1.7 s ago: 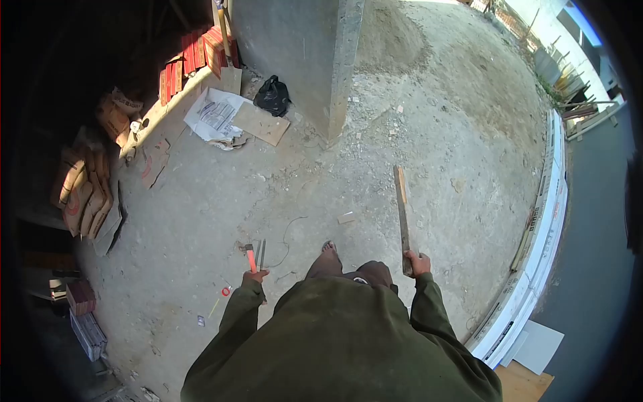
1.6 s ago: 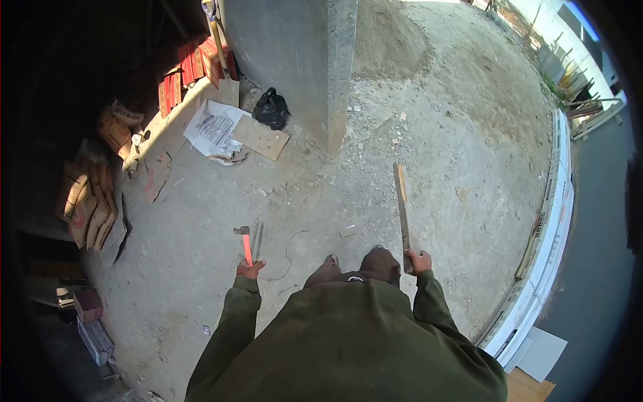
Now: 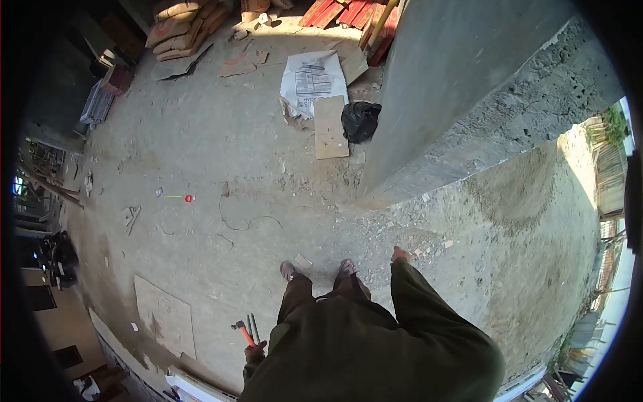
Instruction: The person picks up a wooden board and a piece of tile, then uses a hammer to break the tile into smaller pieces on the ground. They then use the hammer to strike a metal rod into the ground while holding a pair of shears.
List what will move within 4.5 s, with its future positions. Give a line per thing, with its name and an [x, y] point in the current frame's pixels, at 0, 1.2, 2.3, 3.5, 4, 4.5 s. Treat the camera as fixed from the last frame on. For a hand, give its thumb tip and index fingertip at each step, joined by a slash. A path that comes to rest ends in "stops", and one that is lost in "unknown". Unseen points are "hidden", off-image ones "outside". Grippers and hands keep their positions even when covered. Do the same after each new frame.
orange-handled hammer: [248, 339] hidden hidden [221, 327] [145, 305] [106, 288]
long-handled metal shears: [254, 334] hidden [211, 275] [223, 319] [142, 296] [105, 281]
rectangular plywood board: [331, 128] [325, 126] [384, 290] hidden hidden hidden
left hand: [265, 342]/[259, 348] [268, 275]/[259, 283] [253, 261]/[242, 262] [233, 328]/[234, 332] [148, 306]/[155, 307] [106, 285]/[111, 289]
right hand: [394, 255]/[395, 247] [331, 145]/[334, 146] [385, 312]/[388, 311] [311, 261]/[316, 254] [141, 290]/[130, 275] [103, 273]/[92, 273]

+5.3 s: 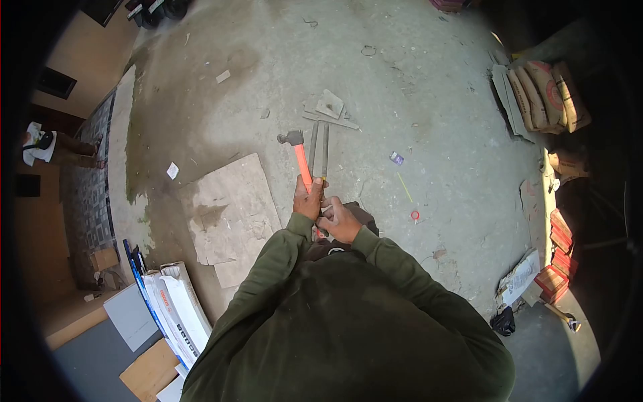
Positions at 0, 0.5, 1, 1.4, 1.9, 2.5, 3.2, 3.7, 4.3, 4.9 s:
orange-handled hammer: [305, 177] [307, 73] [351, 99] [317, 115] [318, 109] [302, 132] [303, 132] [316, 109] [298, 136] [309, 124]
long-handled metal shears: [318, 161] [290, 90] [289, 60] [282, 58] [282, 61] [282, 56] [285, 57] stops
left hand: [318, 178]/[316, 180] [296, 102]/[284, 103] [286, 63]/[281, 68] [277, 61]/[271, 64] [278, 64]/[274, 65] [279, 61]/[274, 63] stops
right hand: [320, 221]/[324, 209] [309, 87]/[310, 96] [340, 97]/[338, 97] [311, 109]/[308, 109] [314, 103]/[312, 102] [305, 126]/[303, 123] [308, 122]/[306, 119] [311, 114]/[307, 111] [303, 127]/[303, 123] [306, 116]/[302, 115]

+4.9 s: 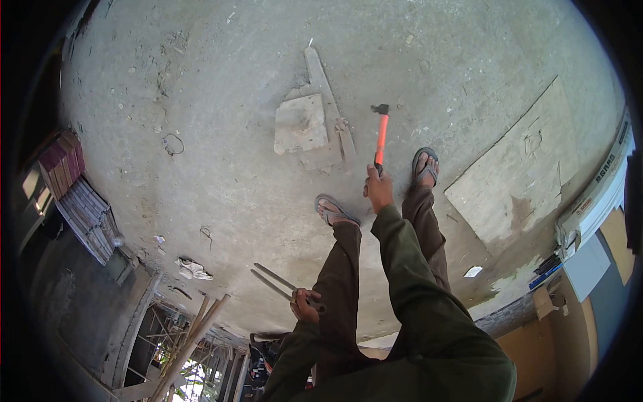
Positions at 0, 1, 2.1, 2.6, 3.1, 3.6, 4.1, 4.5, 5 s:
orange-handled hammer: [380, 148] [332, 161] [395, 155] [320, 185] [218, 197] [288, 175] [300, 195] [287, 176] [300, 140]
long-handled metal shears: [287, 287] [288, 287] [284, 293] [299, 312] [298, 328] stops
left hand: [299, 293]/[308, 297] [300, 291]/[310, 297] [296, 295]/[305, 299] [306, 314]/[316, 317] [298, 326]/[305, 326] [297, 327]/[303, 326] [296, 326]/[303, 326] [298, 325]/[305, 322] [300, 323]/[308, 323]
right hand: [370, 165]/[370, 174] [370, 164]/[364, 173] [372, 159]/[369, 168] [339, 197]/[347, 188] [231, 206]/[234, 196] [292, 176]/[289, 166] [303, 196]/[305, 188] [294, 174]/[296, 167] [303, 138]/[311, 130]

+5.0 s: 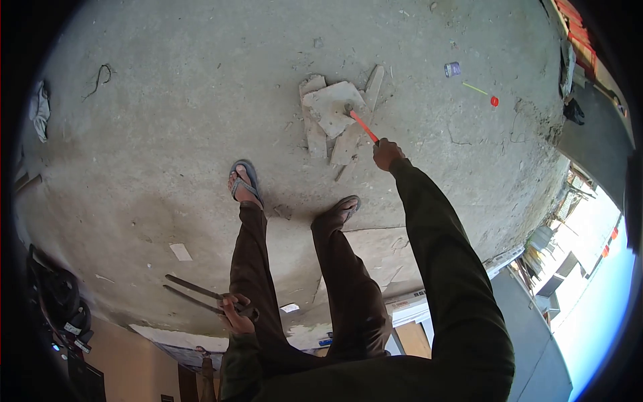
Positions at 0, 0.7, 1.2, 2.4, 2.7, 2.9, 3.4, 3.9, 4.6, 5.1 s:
orange-handled hammer: [367, 130] [374, 119] [422, 135] [404, 209] [378, 178] [370, 177] [351, 157] [291, 108] [280, 162] [333, 125]
long-handled metal shears: [210, 298] [224, 295] [244, 237] [248, 267] [247, 263] [248, 263] [245, 261] [249, 267] [236, 278] [237, 280]
left hand: [223, 297]/[234, 300] [238, 293]/[247, 297] [261, 238]/[265, 240] [253, 274]/[244, 276] [252, 274]/[244, 276] [250, 271]/[243, 273] [247, 274]/[241, 273] [247, 280]/[240, 280] [237, 289]/[234, 294] [235, 289]/[231, 290]
right hand: [377, 134]/[385, 137] [370, 133]/[368, 143] [404, 137]/[394, 144] [386, 198]/[374, 199] [370, 183]/[361, 191] [361, 173]/[353, 176] [337, 162]/[332, 170] [314, 143]/[320, 132] [307, 164]/[317, 155] [343, 137]/[358, 136]

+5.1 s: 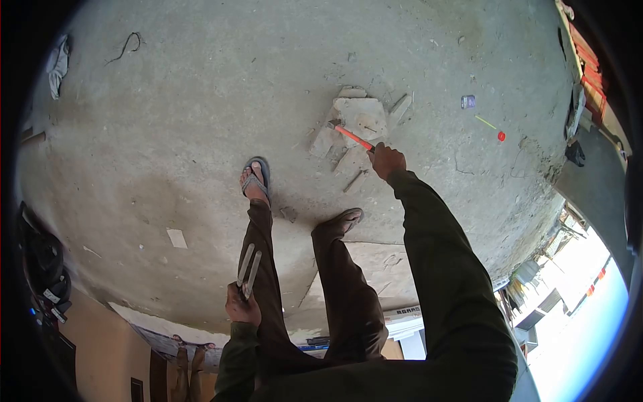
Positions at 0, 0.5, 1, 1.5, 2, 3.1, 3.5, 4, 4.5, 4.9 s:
orange-handled hammer: [359, 140] [270, 203] [268, 193] [274, 190] [275, 189] [295, 189] [292, 181] [298, 181] [317, 186] [310, 185]
long-handled metal shears: [247, 274] [248, 199] [243, 183] [245, 176] [247, 174] [269, 170] [266, 160] [272, 160] [296, 161] [288, 161]
square tile piece: [362, 120] [362, 120] [365, 117] [366, 121] [370, 122] [365, 117] [368, 123] [366, 127] [409, 160] [375, 145]
long tapered plank scrap: [385, 127] [385, 127] [385, 127] [385, 127] [385, 127] [385, 127] [385, 127] [388, 128] [416, 166] [401, 154]
left hand: [245, 283]/[240, 284] [283, 200]/[277, 201] [277, 189]/[271, 190] [279, 184]/[277, 187] [282, 178]/[280, 182] [301, 181]/[296, 185] [298, 175]/[295, 178] [303, 175]/[300, 178] [322, 179]/[318, 181] [315, 178]/[312, 182]
right hand: [366, 153]/[379, 153] [295, 222]/[300, 226] [331, 110]/[337, 98] [333, 112]/[337, 102] [341, 135]/[345, 125] [363, 126]/[384, 106] [360, 133]/[377, 108] [358, 136]/[373, 115] [403, 160]/[419, 158] [363, 139]/[383, 132]

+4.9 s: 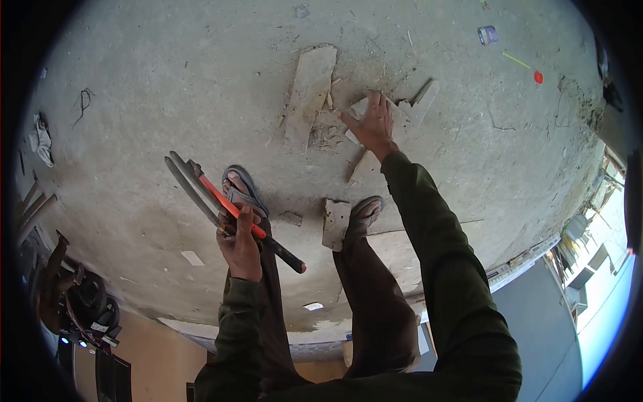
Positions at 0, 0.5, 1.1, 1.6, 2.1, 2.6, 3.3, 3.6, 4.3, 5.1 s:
orange-handled hammer: [242, 217] [223, 213] [227, 215] [262, 215] [348, 175] [337, 156] [333, 162] [353, 139] [351, 147] [346, 165]
long-handled metal shears: [200, 195] [182, 192] [185, 192] [230, 184] [240, 184] [200, 202] [188, 208] [184, 211] [174, 223] [190, 218]
long tapered plank scrap: [398, 126] [370, 159] stops
wide flat plank scrap: [309, 94] [311, 86] [421, 99] [413, 103] stops
left hand: [246, 207]/[247, 211] [225, 201]/[228, 204] [229, 204]/[230, 205] [270, 207]/[267, 205] [267, 207]/[266, 209] [229, 214]/[235, 217] [215, 219]/[222, 222] [211, 223]/[217, 223] [201, 226]/[215, 232] [217, 223]/[226, 228]
right hand: [341, 115]/[370, 96] [287, 128]/[311, 127] [390, 126]/[421, 125] [359, 154]/[375, 138] [345, 196]/[352, 192] [347, 171]/[360, 167] [354, 162]/[367, 159] [357, 156]/[371, 154] [351, 163]/[363, 166] [341, 180]/[350, 184]

